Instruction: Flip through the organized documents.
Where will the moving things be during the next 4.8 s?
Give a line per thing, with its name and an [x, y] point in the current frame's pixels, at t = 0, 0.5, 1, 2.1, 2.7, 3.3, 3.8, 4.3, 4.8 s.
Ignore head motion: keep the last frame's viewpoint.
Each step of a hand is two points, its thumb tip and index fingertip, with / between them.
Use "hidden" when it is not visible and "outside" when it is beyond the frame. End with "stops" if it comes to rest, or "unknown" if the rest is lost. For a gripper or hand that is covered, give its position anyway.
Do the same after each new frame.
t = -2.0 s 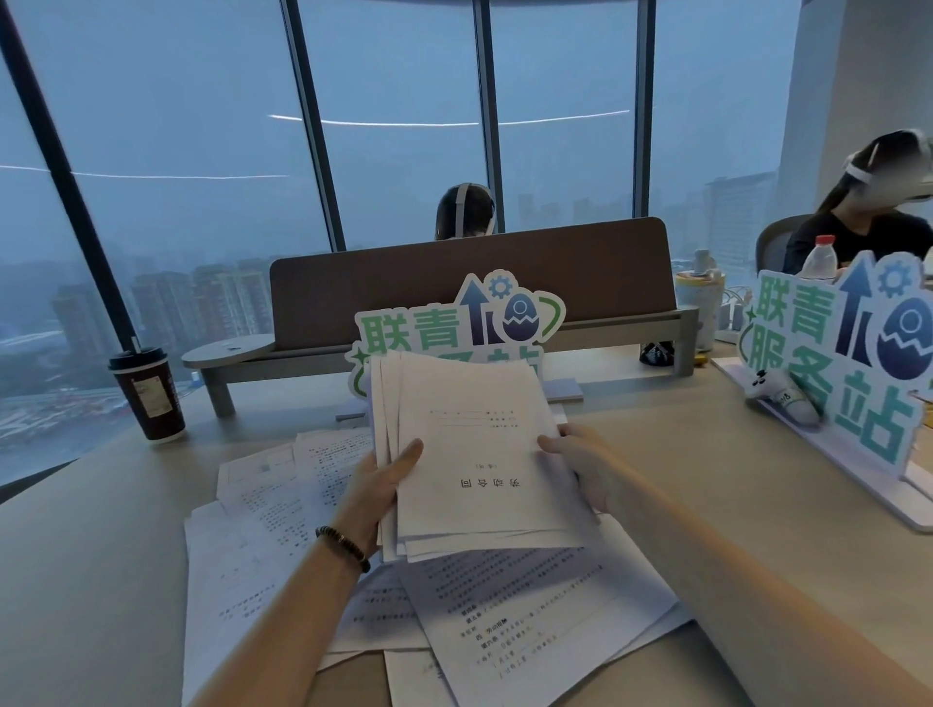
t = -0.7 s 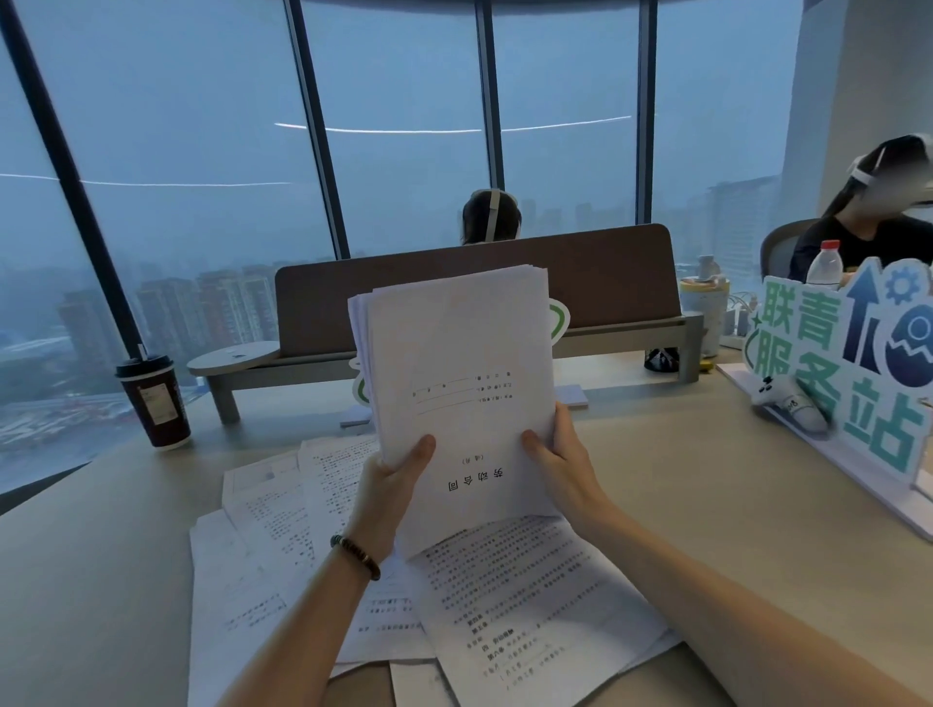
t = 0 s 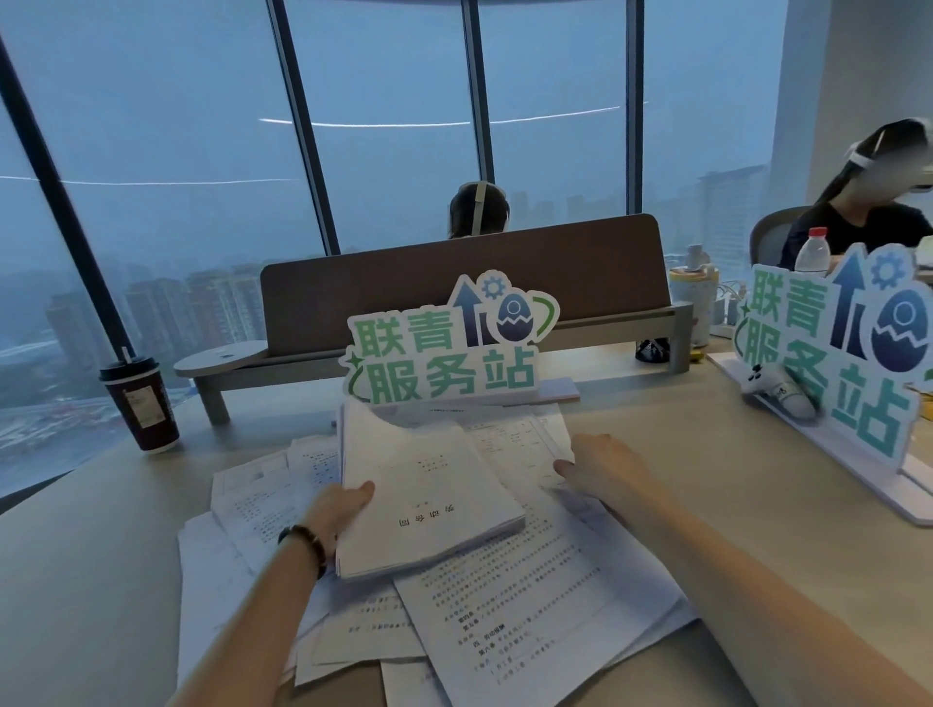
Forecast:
stack of printed documents: [420, 488] [448, 490] [449, 485] [439, 482] [435, 481] [434, 480] [432, 481] [388, 460] [410, 466]
bunch of printed sheets: [536, 590] [564, 583] [567, 573] [569, 574] [583, 553] [593, 496] [585, 416] [517, 397] [516, 463]
left hand: [374, 487]/[374, 501] [403, 484]/[402, 494] [405, 476]/[409, 488] [392, 477]/[398, 488] [391, 475]/[396, 485] [389, 474]/[392, 487] [395, 474]/[398, 489] [397, 461]/[405, 463] [423, 471]/[433, 472]
right hand: [561, 463]/[576, 461] [567, 467]/[592, 442] [577, 461]/[608, 455] [571, 513]/[575, 441] [581, 491]/[589, 454] [596, 423]/[616, 428] [530, 318]/[538, 316] [566, 369]/[577, 362] [566, 429]/[564, 433]

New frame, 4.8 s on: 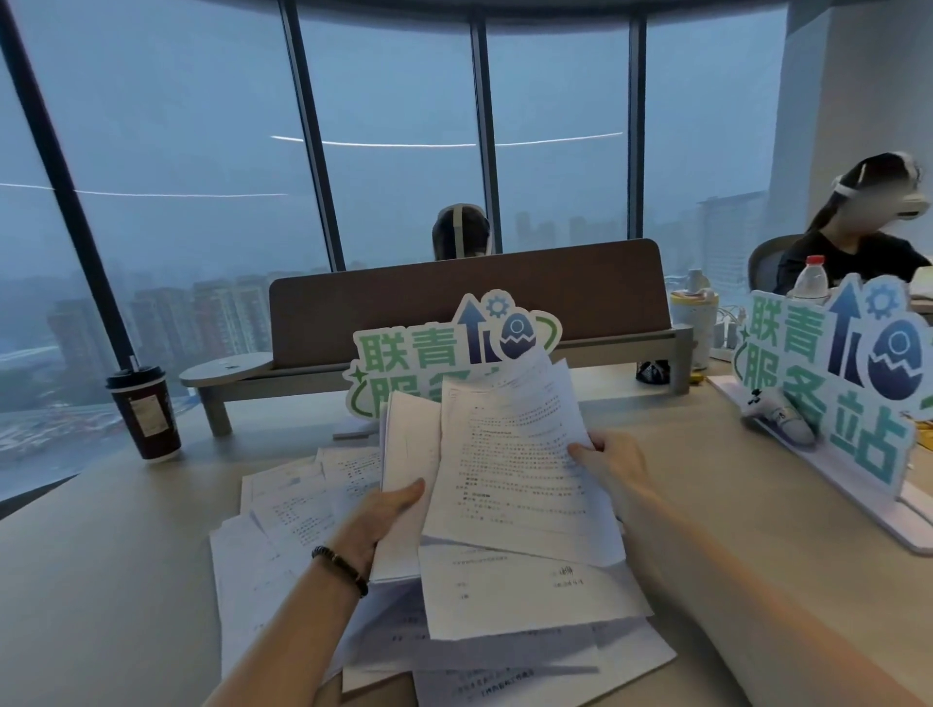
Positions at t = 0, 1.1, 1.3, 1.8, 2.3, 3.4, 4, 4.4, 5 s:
stack of printed documents: [413, 481] [474, 496] [486, 480] [481, 459] [470, 420] [433, 505] [450, 493] [433, 499] [453, 508]
bunch of printed sheets: [518, 481] [510, 500] [505, 479] hidden hidden hidden hidden hidden hidden
bunch of printed sheets: [474, 649] [474, 649] [474, 649] [474, 649] [474, 649] [508, 585] [515, 587] [553, 570] [578, 555]
left hand: [425, 487]/[435, 488] [409, 459]/[424, 478] [430, 459]/[433, 468] [433, 476]/[441, 459] [429, 451]/[436, 435] [383, 502]/[383, 512] [402, 490]/[407, 496] [385, 498]/[391, 505] [408, 504]/[414, 511]
right hand: [567, 448]/[565, 452] [538, 466]/[549, 469] [557, 437]/[558, 464] [531, 449]/[529, 439] [531, 411]/[544, 392] [545, 487]/[569, 460] [539, 504]/[565, 465] [581, 470]/[587, 483] [575, 474]/[578, 477]

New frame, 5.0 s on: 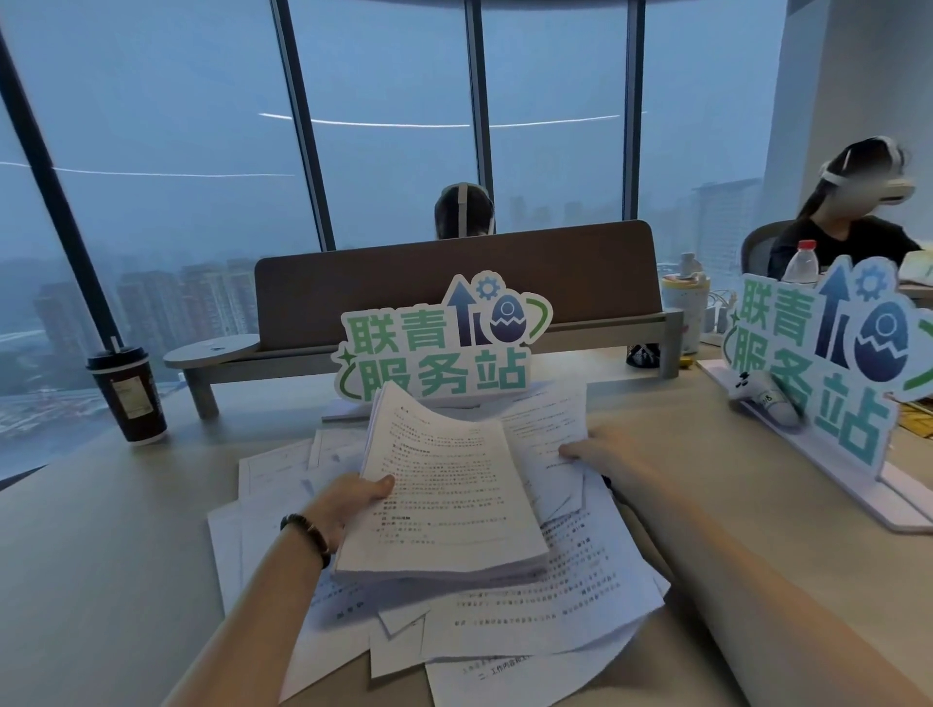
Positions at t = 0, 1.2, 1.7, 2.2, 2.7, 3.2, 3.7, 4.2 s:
stack of printed documents: [440, 488] [387, 420] [411, 431] [438, 453] [465, 450] [464, 441] [454, 403] [451, 393]
bunch of printed sheets: [561, 532] [490, 447] [502, 475] [485, 454] [473, 449] hidden hidden hidden
left hand: [395, 484]/[401, 492] [384, 433]/[413, 444] [416, 470]/[421, 466] [376, 445]/[386, 440] [381, 428]/[413, 448] [414, 451]/[421, 436] [417, 436]/[421, 423] [421, 444]/[425, 430]
right hand: [562, 455]/[566, 458] [538, 371]/[543, 375] [573, 414]/[570, 417] [542, 438]/[538, 440] [523, 431]/[527, 421] [522, 422]/[521, 400] [509, 421]/[535, 375] [510, 427]/[534, 372]

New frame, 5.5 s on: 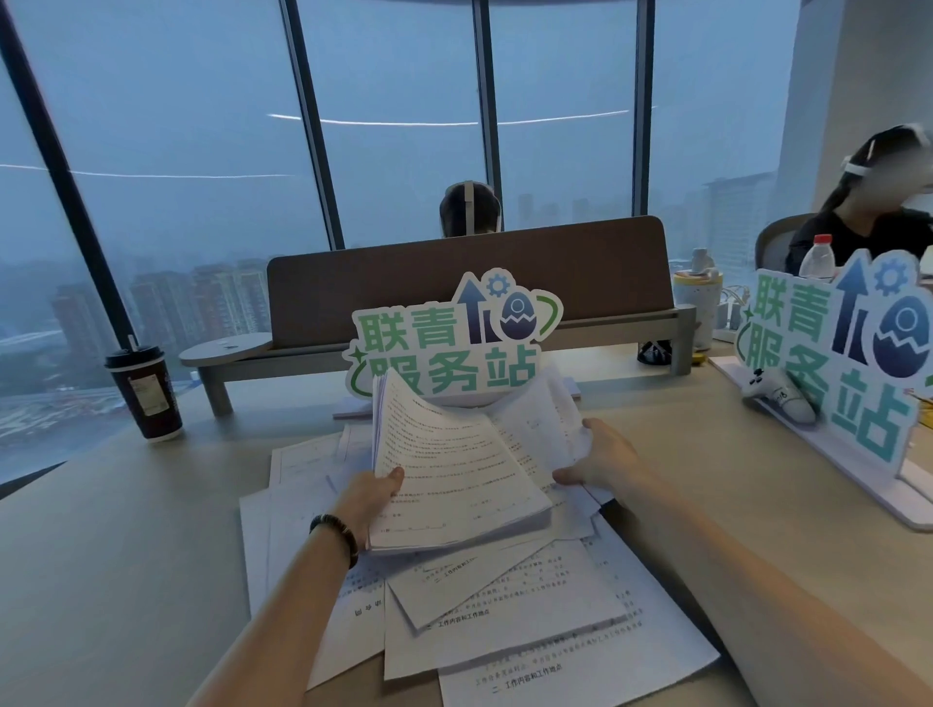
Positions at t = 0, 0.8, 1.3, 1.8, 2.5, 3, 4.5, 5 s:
stack of printed documents: [449, 474] [444, 474] [445, 470] [451, 473] [457, 477] [457, 483] [470, 432] [466, 399]
printed paper sheet: [536, 426] [546, 453] [557, 447] [562, 431] [523, 317] [503, 394] [482, 425] [473, 389]
bunch of printed contract pages: [532, 601] [532, 601] [532, 601] [551, 584] [543, 583] [574, 580] stops
left hand: [404, 474]/[409, 486] [401, 472]/[403, 483] [401, 470]/[406, 480] [409, 472]/[414, 486] [411, 469]/[401, 485] [407, 461]/[408, 476] [427, 446]/[436, 442] [426, 443]/[430, 433]
right hand: [550, 475]/[574, 431] [562, 455]/[578, 457] [579, 449]/[586, 453] [571, 405]/[577, 414] [516, 277]/[523, 296] [558, 341]/[565, 348] [542, 442]/[538, 434] [533, 422]/[532, 393]

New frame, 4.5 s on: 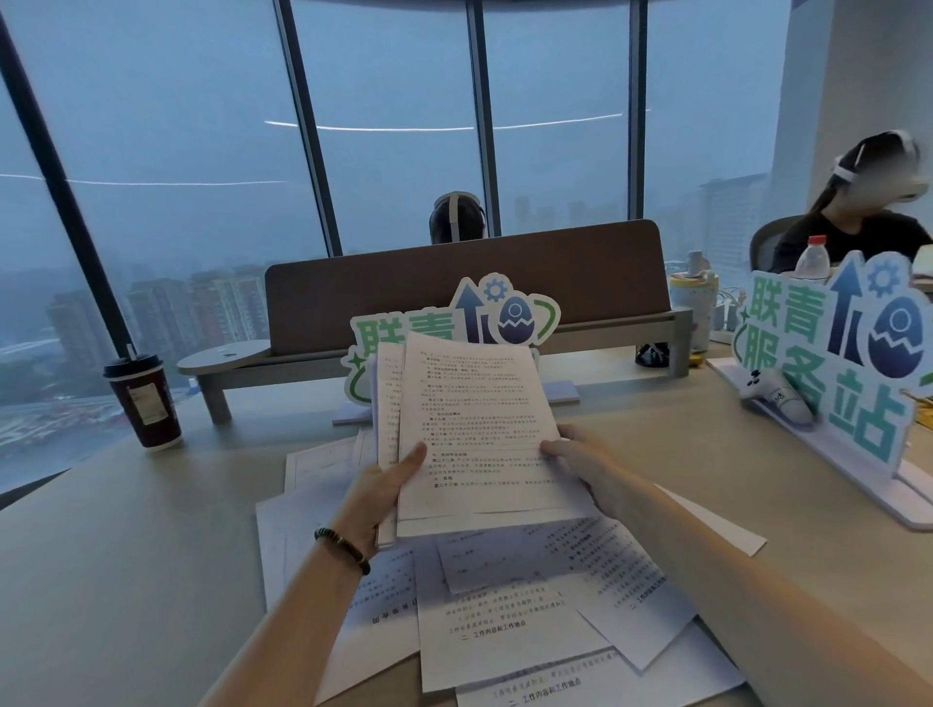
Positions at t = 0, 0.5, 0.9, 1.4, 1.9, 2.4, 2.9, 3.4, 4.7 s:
stack of printed documents: [469, 437] [464, 404] [463, 383] [458, 395] [459, 395] [464, 406] [466, 404] [453, 400] [424, 472]
printed paper sheet: [481, 430] [472, 394] hidden hidden hidden hidden hidden hidden hidden
bunch of printed contract pages: [576, 590] [576, 590] [576, 590] [576, 590] [576, 590] [576, 590] [576, 590] hidden [588, 573]
left hand: [427, 452]/[435, 448] [425, 449]/[430, 439] [428, 443]/[434, 431] [433, 446]/[435, 434] [424, 439]/[423, 420] [427, 439]/[427, 424] [421, 431]/[433, 423] [421, 434]/[425, 419] [389, 478]/[395, 478]
right hand: [541, 446]/[537, 438] [532, 426]/[531, 397] [521, 401]/[542, 368] [506, 419]/[543, 363] [507, 375]/[552, 308] [505, 300]/[497, 253] [502, 343]/[531, 301] [514, 413]/[519, 401] [580, 479]/[609, 472]

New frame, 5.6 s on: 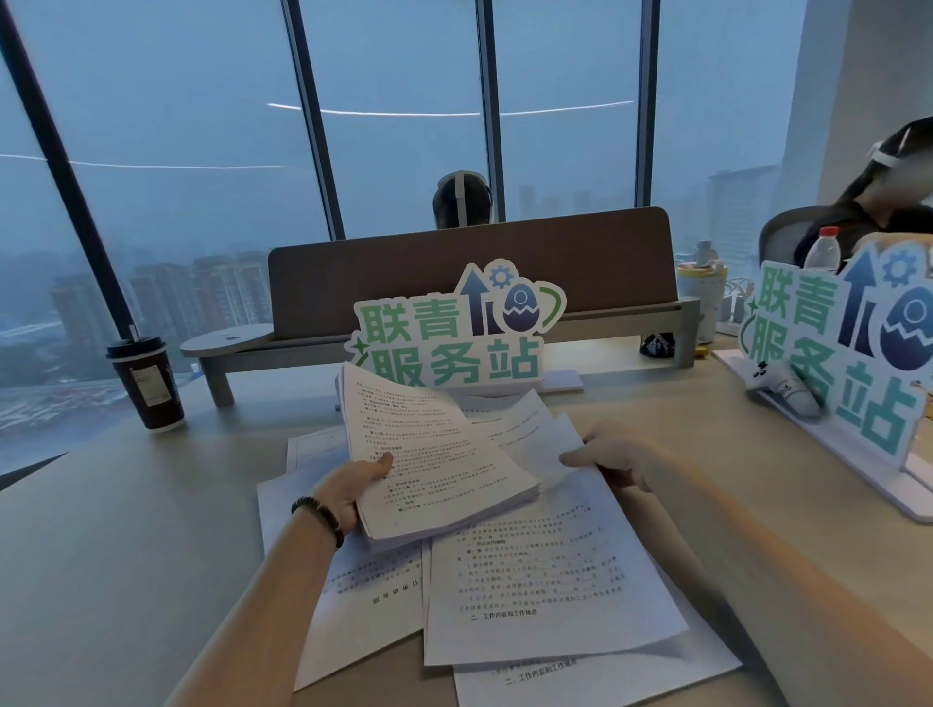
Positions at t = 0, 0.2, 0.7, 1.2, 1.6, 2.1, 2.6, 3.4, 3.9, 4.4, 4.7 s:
stack of printed documents: [426, 459] [428, 459] [423, 459] [422, 459] [419, 461] [424, 464] [431, 461] [406, 447] [487, 443] [476, 337] [482, 382]
bunch of printed contract pages: [547, 547] [553, 542] [574, 550] [571, 551] [569, 515] [627, 529] [636, 482] [514, 447] [500, 456] hidden hidden
left hand: [393, 461]/[400, 456] [394, 460]/[402, 454] [388, 465]/[392, 464] [386, 465]/[389, 464] [387, 463]/[391, 460] [390, 465]/[392, 464] [398, 467]/[397, 471] [423, 409]/[440, 418] [446, 449]/[458, 440] [425, 358]/[437, 345] [437, 390]/[443, 382]
right hand: [560, 465]/[575, 467] [564, 468]/[576, 459] [575, 458]/[588, 467] [581, 493]/[581, 480] [570, 447]/[577, 446] [578, 424]/[581, 426] [551, 352]/[557, 361] [563, 406]/[563, 400] [540, 424]/[536, 419] [545, 313]/[541, 281] [539, 340]/[552, 314]

